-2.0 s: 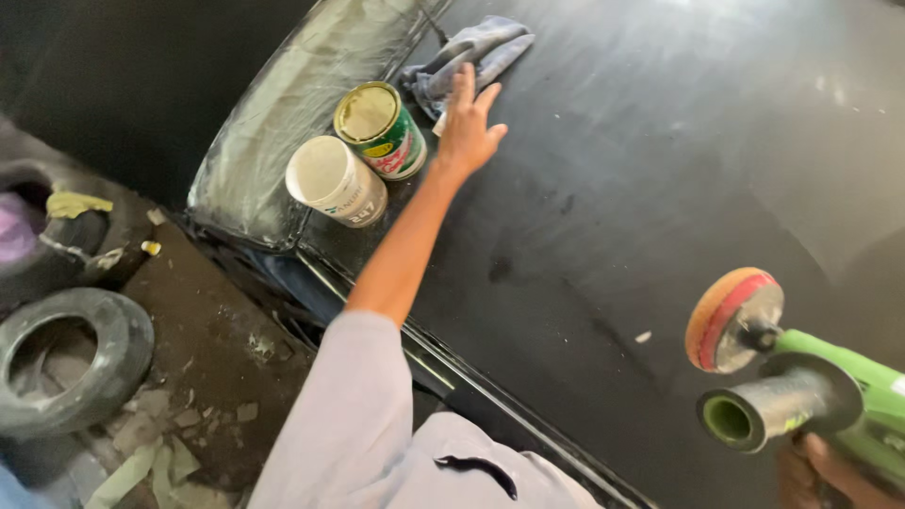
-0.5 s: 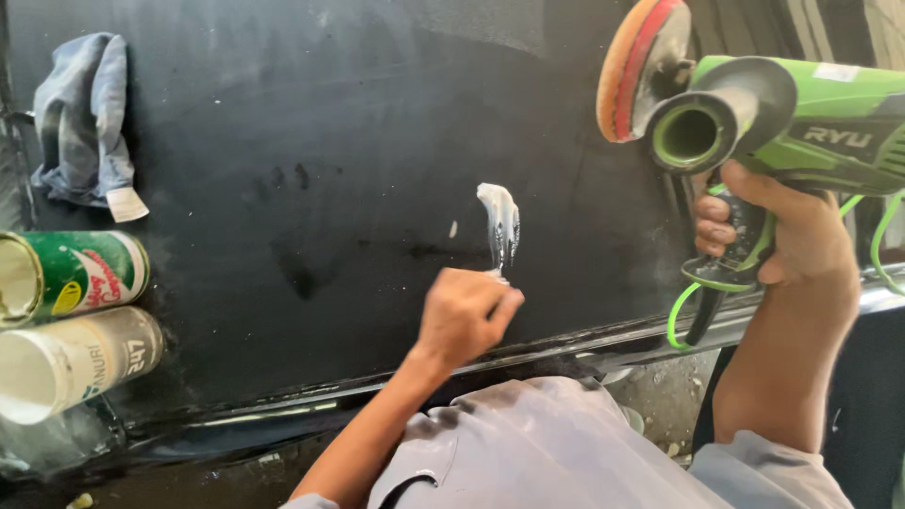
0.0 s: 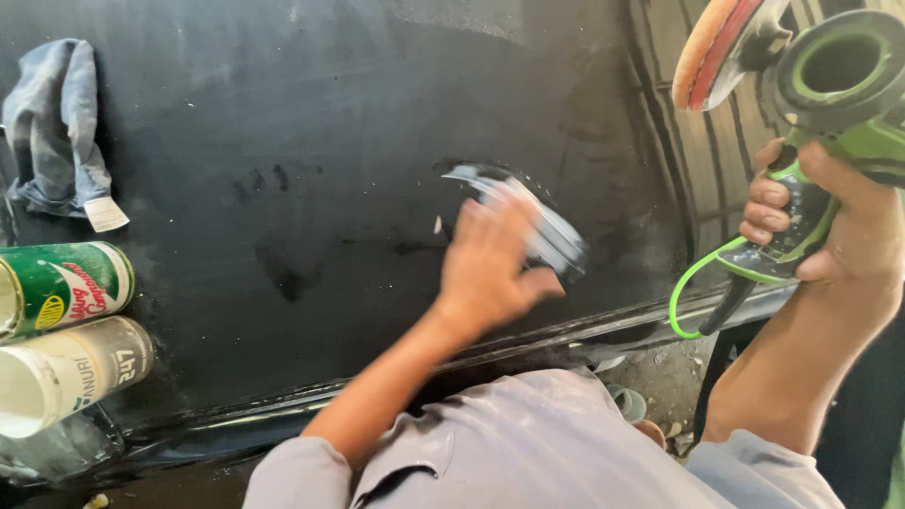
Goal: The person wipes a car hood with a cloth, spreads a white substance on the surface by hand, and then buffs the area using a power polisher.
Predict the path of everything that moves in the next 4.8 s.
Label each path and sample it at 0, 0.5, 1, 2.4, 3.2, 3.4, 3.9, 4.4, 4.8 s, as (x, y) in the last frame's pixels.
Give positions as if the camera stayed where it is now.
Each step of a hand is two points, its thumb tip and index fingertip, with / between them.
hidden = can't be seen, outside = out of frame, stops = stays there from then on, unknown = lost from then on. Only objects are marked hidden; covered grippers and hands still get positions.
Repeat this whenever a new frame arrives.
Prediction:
green power polisher: (841, 99) (863, 116) (837, 155) (758, 162) (773, 169) (778, 169) (847, 175) (848, 209) (867, 186)
left hand: (558, 288)/(525, 204) (554, 211)/(549, 137) (567, 111)/(558, 33) (631, 364)/(631, 285) (420, 237)/(354, 181) (458, 117)/(379, 84) (511, 27)/outside (556, 5)/outside (616, 312)/(641, 249)
right hand: (821, 146)/(782, 160) (815, 172)/(785, 186) (785, 196)/(775, 180) (750, 229)/(715, 229) (777, 231)/(747, 246) (788, 236)/(752, 242) (824, 249)/(799, 263) (822, 259)/(786, 264) (851, 301)/(829, 240)

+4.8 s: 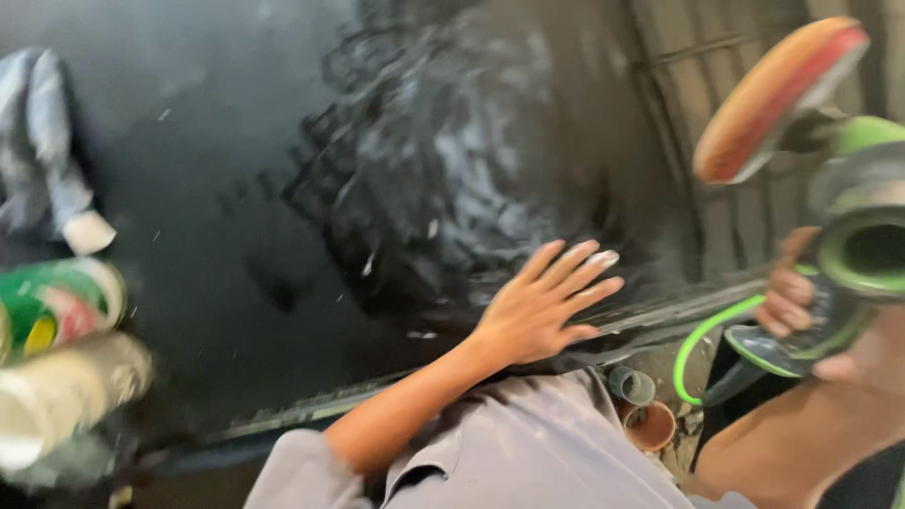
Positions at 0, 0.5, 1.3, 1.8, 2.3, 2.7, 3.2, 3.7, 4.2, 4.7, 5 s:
green power polisher: (855, 198) (744, 198) (696, 226) (686, 249) (668, 238) (686, 227) (683, 240) (604, 275) (558, 315) (613, 307) (547, 330)
left hand: (597, 334)/(619, 269) (462, 391)/(437, 328) (299, 218)/(205, 191) (305, 111)/(207, 71) (340, 97)/(245, 31) (318, 190)/(246, 131) (264, 276)/(163, 252) (290, 368)/(380, 264) (321, 246)/(400, 182) (307, 417)/(378, 310) (433, 443)/(430, 368)
right hand: (839, 324)/(815, 254) (768, 292)/(745, 292) (701, 300)/(675, 318) (679, 309)/(657, 297) (659, 299)/(639, 283) (681, 305)/(659, 297) (670, 307)/(648, 290) (584, 332)/(578, 329) (541, 386)/(543, 385) (579, 357)/(576, 339) (532, 366)/(535, 333)

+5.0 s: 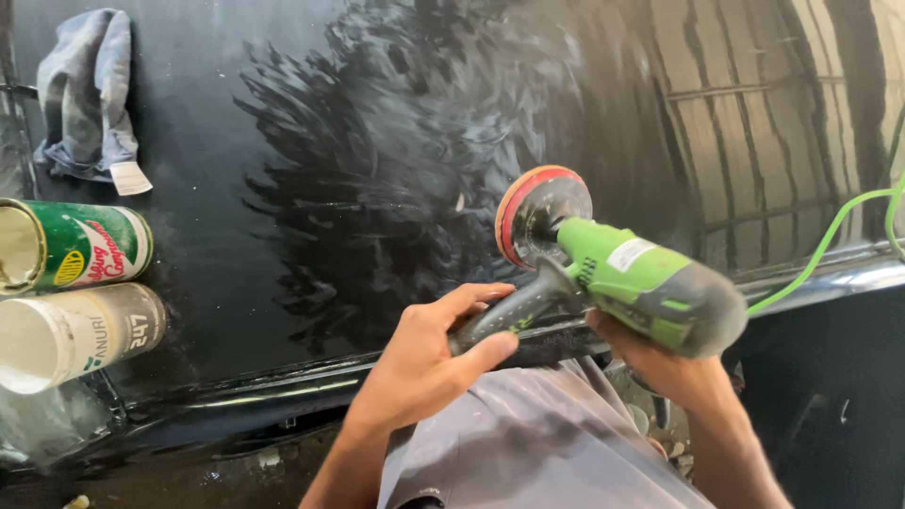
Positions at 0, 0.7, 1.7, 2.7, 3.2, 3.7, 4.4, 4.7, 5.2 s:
green power polisher: (622, 276) outside outside outside outside outside outside outside outside
left hand: (510, 352)/(507, 295) (593, 36)/(569, 41) outside outside outside outside outside outside outside
right hand: (593, 319)/(599, 292) (646, 65)/(651, 49) outside outside outside outside outside outside outside

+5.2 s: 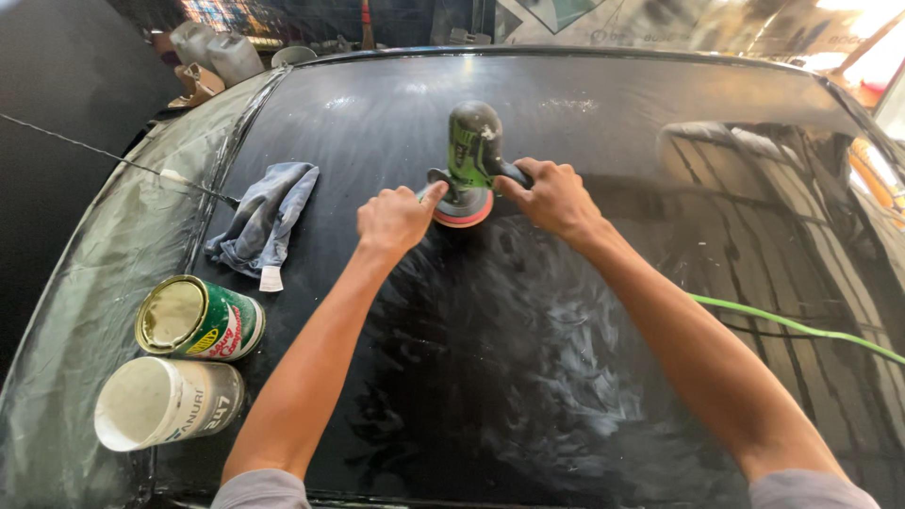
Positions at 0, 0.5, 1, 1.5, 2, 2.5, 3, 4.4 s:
green power polisher: (471, 156) (362, 172) (469, 154) (564, 155) (657, 155) (743, 180) (685, 170) (442, 165)
left hand: (441, 186)/(405, 207) (345, 201)/(298, 227) (446, 180)/(398, 198) (540, 179)/(488, 188) (633, 178)/(579, 181) (722, 197)/(663, 196) (659, 197)/(610, 192) (427, 211)/(388, 217)
right hand: (495, 181)/(508, 170) (389, 189)/(406, 182) (496, 178)/(506, 174) (593, 182)/(598, 179) (685, 185)/(691, 184) (773, 212)/(777, 218) (713, 204)/(722, 202) (467, 187)/(482, 177)

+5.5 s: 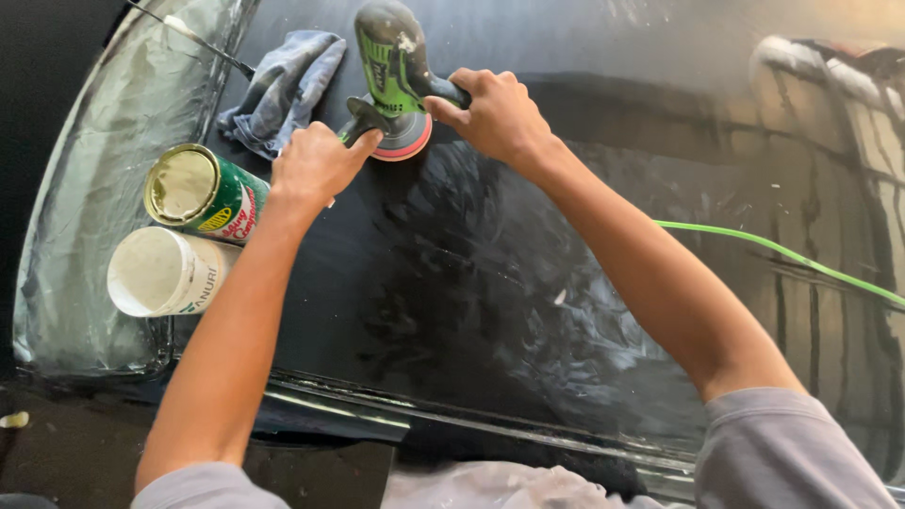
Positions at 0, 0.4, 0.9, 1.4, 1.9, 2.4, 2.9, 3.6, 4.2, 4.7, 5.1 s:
green power polisher: (393, 78) (456, 88) (594, 102) (707, 120) (799, 137) (868, 166) (837, 176) (712, 141) (577, 129) (481, 128) (413, 142)
left hand: (380, 138)/(330, 164) (433, 145)/(379, 162) (551, 152)/(497, 146) (657, 158)/(605, 139) (746, 165)/(696, 146) (812, 191)/(768, 172) (790, 197)/(744, 172) (653, 187)/(597, 168) (492, 192)/(482, 183) (413, 202)/(408, 201) (361, 226)/(354, 230)
right hand: (429, 104)/(448, 94) (494, 119)/(506, 113) (628, 139)/(633, 140) (746, 156)/(748, 167) (844, 171)/(842, 192) outside (880, 210)/(887, 220) (743, 189)/(751, 190) (613, 171)/(624, 163) (511, 165)/(532, 155) (441, 176)/(468, 164)

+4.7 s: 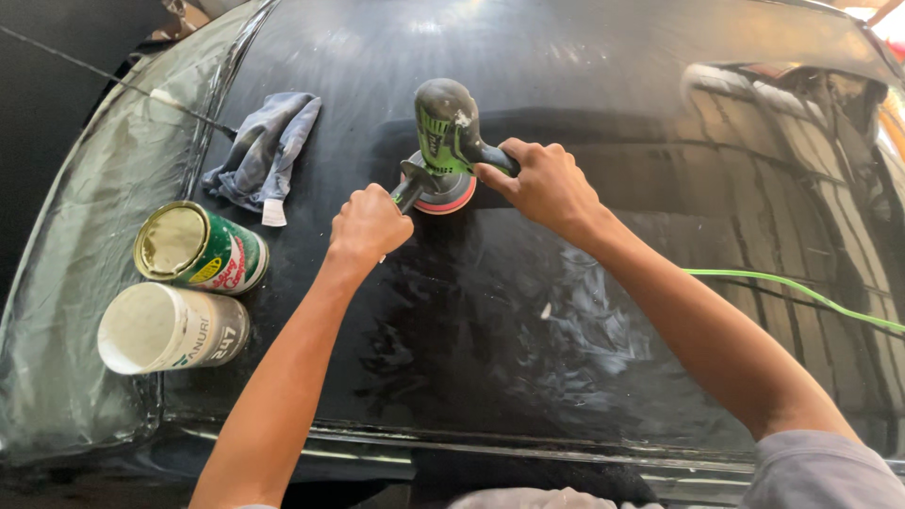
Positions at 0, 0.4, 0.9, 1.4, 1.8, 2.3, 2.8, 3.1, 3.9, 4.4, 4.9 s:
green power polisher: (445, 141) (384, 160) (422, 186) (580, 167) (739, 172) (855, 194) (821, 199) (768, 196) (597, 186) (520, 187) (432, 194)
left hand: (391, 218)/(386, 218) (344, 246)/(338, 251) (377, 271)/(366, 268) (500, 239)/(486, 232) (634, 227)/(622, 214) (749, 238)/(735, 215) (710, 245)/(702, 233) (653, 244)/(648, 236) (514, 254)/(502, 247) (452, 263)/(443, 261) (383, 279)/(376, 277)
right hand: (477, 169)/(495, 159) (414, 186)/(438, 174) (489, 220)/(493, 185) (652, 217)/(654, 179) (791, 227)/(804, 201) (895, 245)/outside (858, 255)/(874, 241) (811, 249)/(821, 231) (644, 235)/(653, 208) (566, 231)/(578, 203) (475, 232)/(489, 200)

